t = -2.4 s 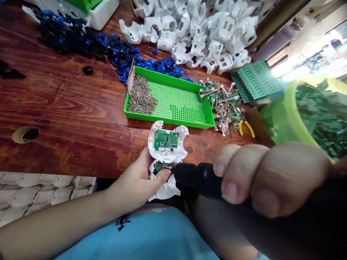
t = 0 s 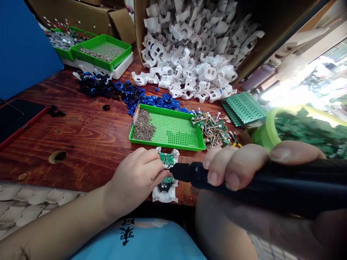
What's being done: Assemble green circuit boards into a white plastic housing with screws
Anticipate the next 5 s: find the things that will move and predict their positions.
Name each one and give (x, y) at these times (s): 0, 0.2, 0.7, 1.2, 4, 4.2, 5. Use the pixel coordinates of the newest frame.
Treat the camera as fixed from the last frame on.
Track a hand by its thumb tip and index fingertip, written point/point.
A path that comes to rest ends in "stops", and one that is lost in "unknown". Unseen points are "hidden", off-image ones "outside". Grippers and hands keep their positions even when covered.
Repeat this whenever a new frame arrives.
black electric screwdriver: (271, 184) (274, 190) hidden (275, 203) hidden (226, 127) (206, 91)
left hand: (168, 168)/(159, 175) (168, 170)/(161, 175) (167, 174)/(159, 168) (166, 186)/(153, 171) (168, 185)/(171, 169) (169, 189)/(171, 169) (169, 187)/(169, 166)

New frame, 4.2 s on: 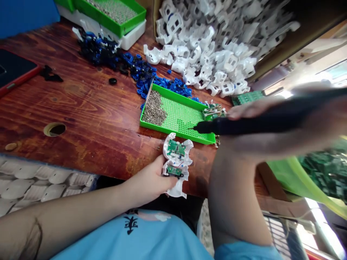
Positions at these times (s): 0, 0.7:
black electric screwdriver: (279, 118) (255, 71)
right hand: (331, 104)/(270, 108) (227, 76)/(215, 81)

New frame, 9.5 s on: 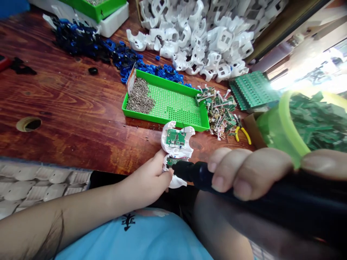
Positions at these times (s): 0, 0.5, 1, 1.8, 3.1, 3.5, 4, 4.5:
white plastic housing with green circuit boards: (176, 154) (169, 189) (171, 256) outside outside outside hidden hidden
left hand: (174, 168)/(177, 151) (172, 210)/(174, 170) outside/(179, 226) outside outside outside outside unknown

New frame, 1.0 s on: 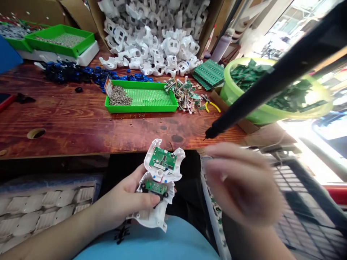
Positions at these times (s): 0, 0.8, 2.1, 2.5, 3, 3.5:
white plastic housing with green circuit boards: (158, 182) (171, 226) outside outside outside outside
left hand: (162, 196)/(164, 169) (184, 244)/(178, 204) outside/(213, 245) outside/(213, 255) outside/(213, 251) outside

